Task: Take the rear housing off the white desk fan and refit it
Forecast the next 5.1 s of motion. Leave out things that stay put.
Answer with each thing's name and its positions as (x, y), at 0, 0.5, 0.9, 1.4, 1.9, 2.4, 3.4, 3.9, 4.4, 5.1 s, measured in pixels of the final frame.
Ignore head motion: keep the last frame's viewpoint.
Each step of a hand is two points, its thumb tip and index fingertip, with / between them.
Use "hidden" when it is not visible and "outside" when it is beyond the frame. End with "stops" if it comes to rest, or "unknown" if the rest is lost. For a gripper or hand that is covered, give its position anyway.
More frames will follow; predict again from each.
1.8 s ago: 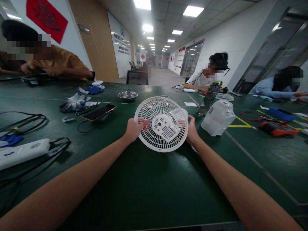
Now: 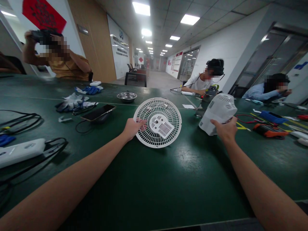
white fan grille with motor: (157, 123) (157, 123) (157, 123) (157, 122) (158, 122) (160, 121) (154, 135) stops
white vented rear housing: (224, 107) (223, 108) (227, 103) (182, 119) (179, 120) (180, 121) (179, 120) (182, 118) (177, 117) (175, 115)
stack of white housings: (217, 115) (217, 117) (216, 122) stops
right hand: (210, 120)/(226, 116) (217, 116)/(232, 111) (218, 115)/(240, 107) (179, 124)/(188, 121) (178, 122)/(180, 120) (174, 123)/(168, 124) (178, 126)/(181, 117) (188, 119)/(190, 117) (187, 119)/(181, 121) (183, 121)/(183, 116)

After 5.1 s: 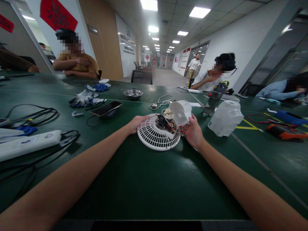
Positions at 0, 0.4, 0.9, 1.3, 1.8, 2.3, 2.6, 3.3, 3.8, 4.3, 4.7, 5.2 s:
white fan grille with motor: (159, 132) (159, 132) (159, 133) (159, 133) (159, 132) (157, 138) (157, 138) (157, 138) (157, 137) (161, 136) (165, 135) (165, 136)
white vented rear housing: (181, 112) (178, 112) (168, 120) (167, 119) (167, 119) (167, 120) (166, 121) (166, 121) (166, 120) (166, 122) (170, 121) (169, 123)
left hand: (149, 117)/(152, 118) (149, 117)/(152, 118) (150, 117)/(152, 118) (150, 117)/(152, 118) (149, 116)/(150, 117) (160, 129)/(161, 120) stops
right hand: (189, 118)/(189, 113) (182, 122)/(191, 110) (174, 130)/(179, 114) (171, 130)/(177, 114) (171, 131)/(177, 114) (173, 131)/(178, 113) (172, 131)/(175, 112) (171, 131)/(174, 112) (170, 130)/(174, 112) (167, 131)/(174, 114) (175, 133)/(181, 112) (174, 137)/(176, 113)

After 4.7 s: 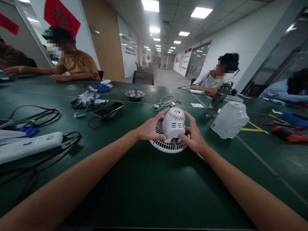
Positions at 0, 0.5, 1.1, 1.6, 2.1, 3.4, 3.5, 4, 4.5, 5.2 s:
white fan grille with motor: (168, 137) (168, 139) (168, 139) (168, 138) (168, 138) (170, 127) (169, 127) (162, 122) stops
white vented rear housing: (174, 123) (172, 125) (172, 125) (171, 126) (172, 126) (182, 129) (190, 119) (201, 124) stops
white vented rear housing: (236, 114) (236, 114) (236, 114) (236, 114) (236, 114) (236, 114) (236, 114) (236, 114) (232, 113) (218, 104)
stack of white housings: (230, 121) (230, 121) (230, 121) (230, 121) (230, 121) (230, 121) (230, 121) (230, 120) (227, 119) (211, 114)
left hand: (167, 138)/(169, 109) (167, 140)/(171, 111) (165, 141)/(171, 113) (165, 143)/(170, 113) (168, 144)/(170, 113) (159, 118)/(157, 120) (159, 119)/(156, 121) (153, 118)/(151, 119) stops
right hand: (178, 135)/(184, 113) (177, 140)/(179, 114) (178, 141)/(178, 116) (177, 141)/(176, 116) (179, 139)/(178, 115) (186, 123)/(181, 120) (189, 122)/(193, 115) (220, 119)/(234, 108) (218, 123)/(235, 121) (204, 119)/(218, 115)

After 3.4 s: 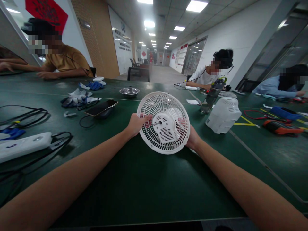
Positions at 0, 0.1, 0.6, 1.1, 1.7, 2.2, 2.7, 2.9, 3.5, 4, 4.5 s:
white fan grille with motor: (164, 123) (164, 124) (157, 119) (157, 120) (158, 119) (157, 120) (157, 119) (157, 119) (158, 120) (157, 119) (154, 117)
white vented rear housing: (176, 124) (184, 115) (196, 119) (196, 119) (194, 120) (210, 122) (211, 122) (211, 122) hidden hidden hidden
white vented rear housing: (229, 109) (229, 109) (227, 108) (225, 107) (211, 98) (233, 101) (235, 101) (238, 99) (187, 110) (181, 116) (179, 116)
stack of white housings: (223, 116) (223, 116) (222, 115) (220, 113) (204, 109) (223, 111) (225, 111) (221, 114) stops
left hand: (153, 115)/(151, 117) (153, 116)/(150, 118) (147, 115)/(146, 115) (147, 115)/(146, 115) (147, 115)/(146, 115) (147, 115)/(146, 115) (147, 115)/(146, 115) (147, 116)/(146, 115) (147, 115)/(146, 115) (145, 111)/(145, 114) (136, 105)/(138, 113)
right hand: (179, 119)/(175, 116) (183, 118)/(187, 110) (213, 114)/(226, 102) (212, 118)/(228, 115) (198, 114)/(211, 110) (219, 114)/(235, 111) (225, 110)/(243, 107) (227, 110)/(245, 107) (184, 120)/(193, 114) (180, 121)/(185, 115) (166, 125)/(161, 127)

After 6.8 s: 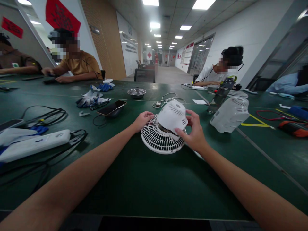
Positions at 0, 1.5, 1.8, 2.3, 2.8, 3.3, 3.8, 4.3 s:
left hand: (154, 116)/(153, 115) (166, 132)/(168, 117) (166, 132)/(169, 116) (168, 131)/(169, 115) (167, 132)/(168, 116) (169, 137)/(170, 103) (170, 137)/(172, 105) (168, 137)/(171, 108)
right hand: (175, 130)/(185, 111) (176, 132)/(180, 110) (175, 132)/(180, 110) (175, 131)/(180, 110) (175, 132)/(180, 111) (178, 134)/(181, 111) stops

